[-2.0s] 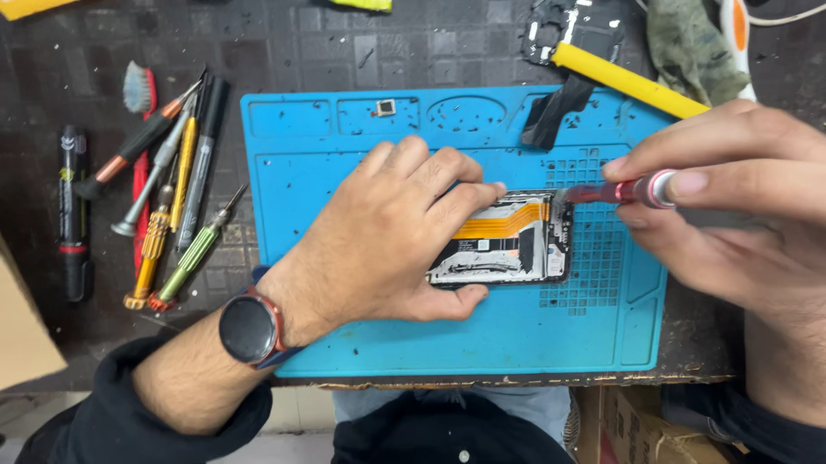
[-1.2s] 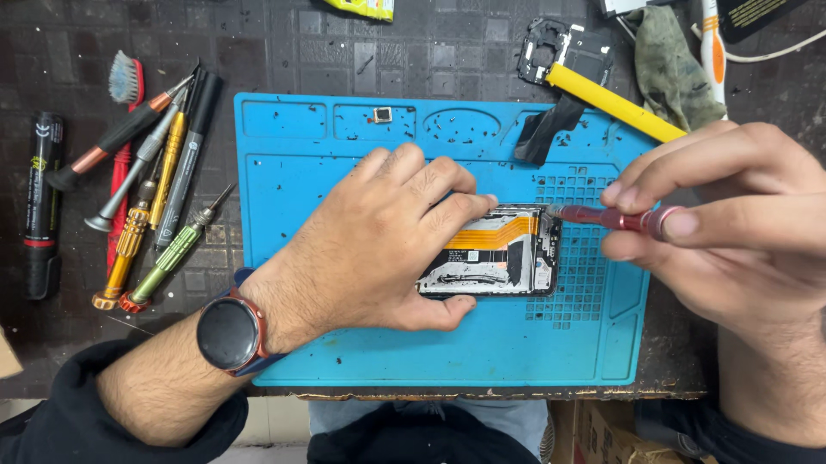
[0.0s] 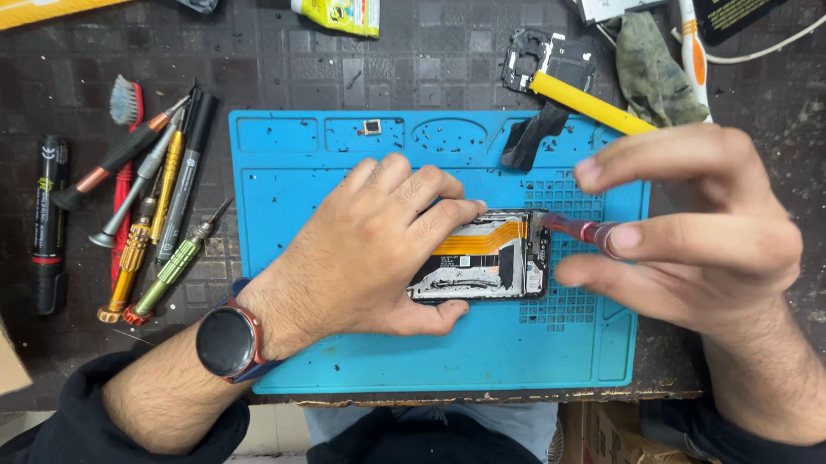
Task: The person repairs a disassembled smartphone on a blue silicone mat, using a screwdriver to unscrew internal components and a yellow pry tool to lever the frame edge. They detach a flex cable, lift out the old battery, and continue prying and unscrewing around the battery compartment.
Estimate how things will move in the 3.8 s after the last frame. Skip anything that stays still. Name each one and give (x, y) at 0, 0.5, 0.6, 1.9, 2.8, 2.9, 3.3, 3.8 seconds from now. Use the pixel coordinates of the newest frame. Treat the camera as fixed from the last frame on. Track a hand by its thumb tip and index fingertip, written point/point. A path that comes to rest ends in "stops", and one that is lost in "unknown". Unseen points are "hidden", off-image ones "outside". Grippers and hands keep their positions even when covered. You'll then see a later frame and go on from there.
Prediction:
red precision screwdriver: (583, 231) (590, 223) (592, 210) (628, 199) (632, 204) (620, 208) stops
left hand: (457, 308)/(469, 209) (459, 306)/(470, 209) (458, 306)/(470, 209) (480, 326)/(490, 206) (457, 231)/(455, 149) (456, 229)/(452, 159) (452, 228)/(445, 179) (445, 222)/(439, 171)
right hand: (579, 243)/(620, 218) (582, 227)/(635, 206) (593, 216)/(644, 194) (649, 198)/(710, 171) (626, 214)/(686, 161) (613, 215)/(676, 166) (613, 215)/(668, 165) (609, 206)/(666, 165)

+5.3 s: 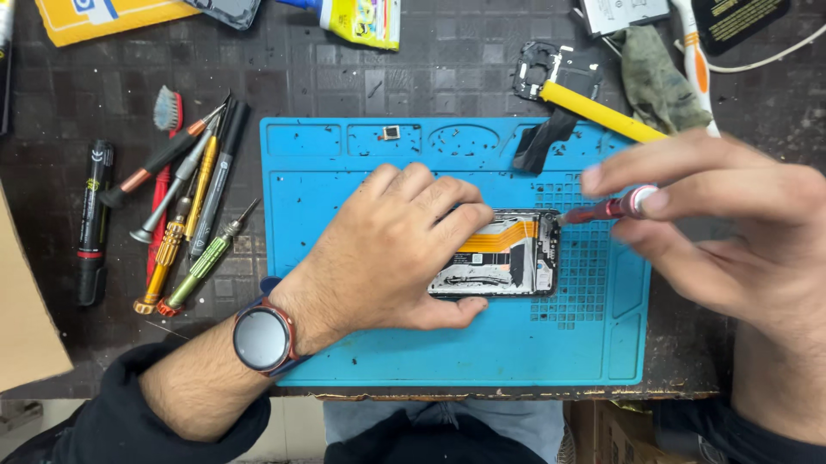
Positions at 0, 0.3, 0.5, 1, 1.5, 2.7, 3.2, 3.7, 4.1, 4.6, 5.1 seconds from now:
red precision screwdriver: (609, 209) (610, 197) (617, 214) (620, 214) (615, 207) (624, 203) (660, 185) (622, 219) (604, 232) (601, 233) (592, 238)
left hand: (477, 304)/(477, 211) (476, 303)/(479, 210) (476, 301)/(477, 211) (477, 304)/(477, 212) (476, 302)/(475, 214) (484, 308)/(500, 223) (480, 258)/(487, 167) (478, 254)/(467, 199) (476, 254)/(481, 209) (470, 253)/(474, 205) (472, 254)/(471, 205)
right hand: (623, 218)/(646, 201) (623, 205)/(651, 184) (608, 219)/(656, 188) (628, 217)/(677, 198) (630, 211)/(678, 186) (642, 206)/(707, 179) (670, 190)/(739, 149) (623, 226)/(677, 172) (607, 249)/(664, 208) (617, 243)/(638, 222) (600, 250)/(641, 222)

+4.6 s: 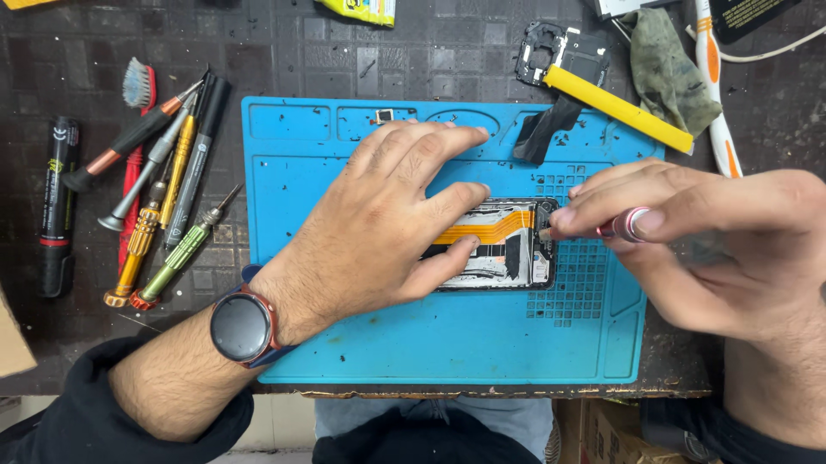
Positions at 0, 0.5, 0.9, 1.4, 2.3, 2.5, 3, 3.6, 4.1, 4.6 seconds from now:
red precision screwdriver: (603, 229) (594, 234) (593, 240) (600, 240) (595, 237) (614, 255) (599, 242) (597, 243) (593, 226) (633, 218)
right hand: (619, 240)/(642, 219) (601, 247)/(646, 219) (596, 255)/(645, 227) (592, 250)/(630, 237) (609, 258)/(635, 233) (606, 280)/(643, 255) (601, 246)/(655, 222) (602, 254)/(633, 241) (614, 236)/(658, 213) (634, 218)/(706, 133)

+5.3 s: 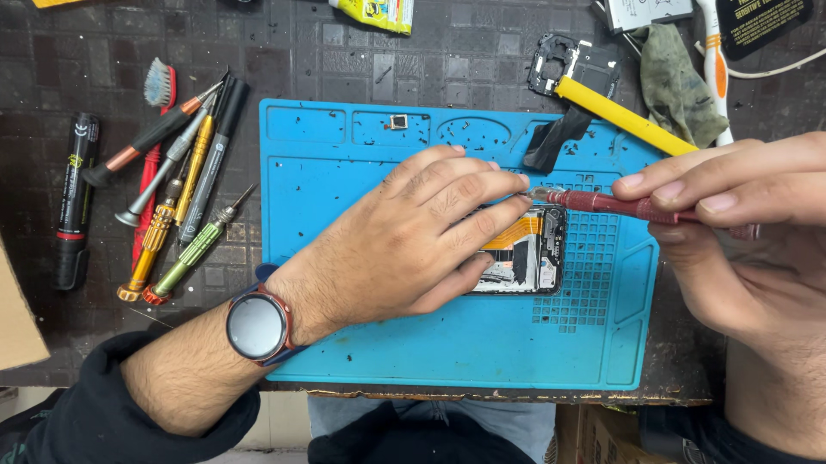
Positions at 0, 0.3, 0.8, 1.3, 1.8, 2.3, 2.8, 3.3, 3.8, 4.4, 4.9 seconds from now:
red precision screwdriver: (641, 209) (654, 203) (654, 230) (632, 233) (622, 246) (621, 255) (630, 252) (620, 248) (615, 254) (611, 241) (613, 243)
left hand: (480, 266)/(519, 204) (476, 257)/(516, 187) (472, 226)/(479, 153) (467, 225)/(473, 160) (466, 228)/(473, 168) (478, 308)/(497, 218) (478, 305)/(493, 222) stops
right hand: (651, 213)/(716, 197) (664, 213)/(728, 187) (653, 233)/(684, 178) (632, 241)/(660, 193) (626, 255)/(654, 217) (624, 282)/(673, 276) (645, 261)/(668, 249) (616, 274)/(667, 257) (623, 273)/(657, 275) (628, 251)/(654, 229) (627, 260)/(663, 237)

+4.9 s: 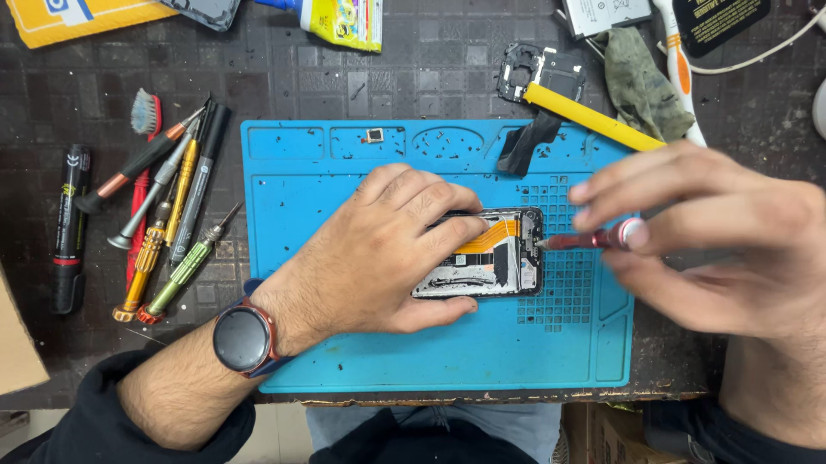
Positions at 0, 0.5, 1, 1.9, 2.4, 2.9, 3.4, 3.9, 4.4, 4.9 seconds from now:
red precision screwdriver: (594, 240) (588, 248) (591, 249) (589, 240) (613, 210) (609, 201) (622, 237) (606, 243) (605, 247) (607, 251)
left hand: (467, 306)/(474, 226) (465, 308)/(473, 227) (467, 307)/(472, 227) (466, 308)/(474, 225) (467, 315)/(498, 221) (473, 292)/(506, 213) (453, 230)/(452, 146) (452, 227)/(449, 153) (453, 227)/(451, 155) (455, 230)/(456, 163)
right hand: (609, 256)/(639, 231) (606, 274)/(643, 248) (595, 285)/(630, 245) (599, 247)/(626, 226) (651, 208)/(684, 179) (656, 202)/(700, 182) (646, 233)/(671, 197) (621, 238)/(643, 209) (620, 242)/(641, 218) (622, 244)/(649, 224)

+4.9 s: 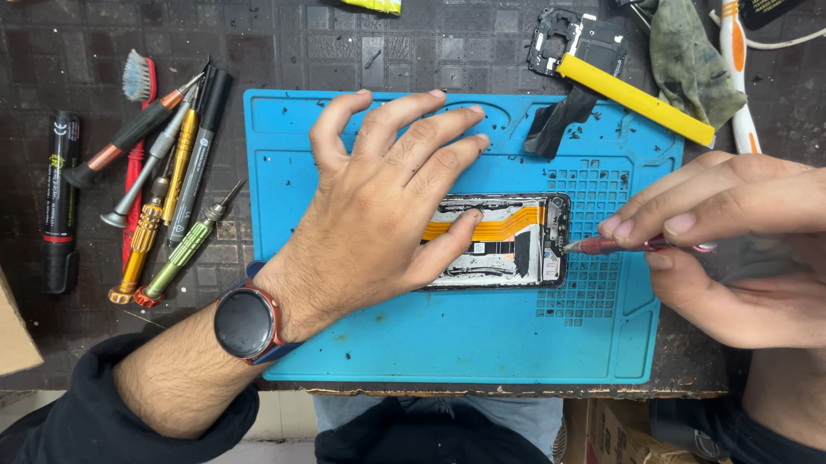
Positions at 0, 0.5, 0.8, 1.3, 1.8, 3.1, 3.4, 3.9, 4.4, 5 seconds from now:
red precision screwdriver: (635, 244) (634, 248) (633, 251) (624, 276) (627, 267) (622, 251) (616, 259) (609, 251) (607, 253) (615, 246)
left hand: (470, 216)/(475, 144) (469, 216)/(475, 144) (468, 217)/(475, 145) (494, 284)/(500, 193) (476, 298)/(501, 207) (470, 282)/(491, 183) stops
right hand: (651, 236)/(687, 217) (644, 247)/(679, 226) (645, 247)/(674, 230) (633, 309)/(662, 300) (629, 279)/(666, 280) (615, 270)/(649, 261) (603, 282)/(655, 264) (610, 256)/(650, 261) (621, 267)/(662, 248) (622, 258)/(661, 239)

